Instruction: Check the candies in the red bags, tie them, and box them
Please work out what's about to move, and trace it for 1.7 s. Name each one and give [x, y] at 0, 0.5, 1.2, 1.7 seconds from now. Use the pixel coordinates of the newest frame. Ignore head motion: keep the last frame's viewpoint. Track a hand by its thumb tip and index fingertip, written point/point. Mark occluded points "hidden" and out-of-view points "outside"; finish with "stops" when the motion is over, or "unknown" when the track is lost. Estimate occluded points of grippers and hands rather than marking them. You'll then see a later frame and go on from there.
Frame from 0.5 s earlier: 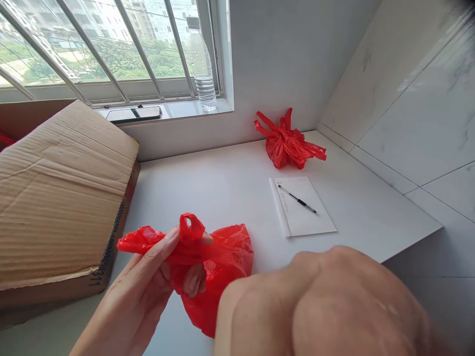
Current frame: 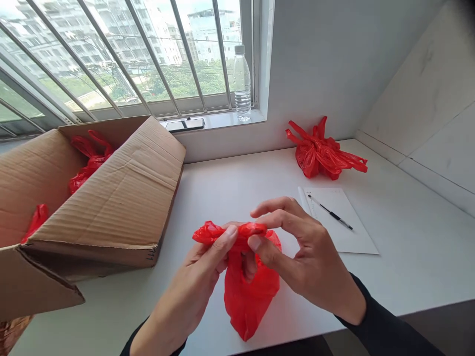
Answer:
left hand: [241, 230]/[247, 252] [225, 261]/[259, 238] [204, 281]/[215, 255] [250, 283]/[256, 252]
right hand: [253, 244]/[251, 243] [254, 223]/[240, 232] [285, 234]/[281, 240] [257, 269]/[245, 245]

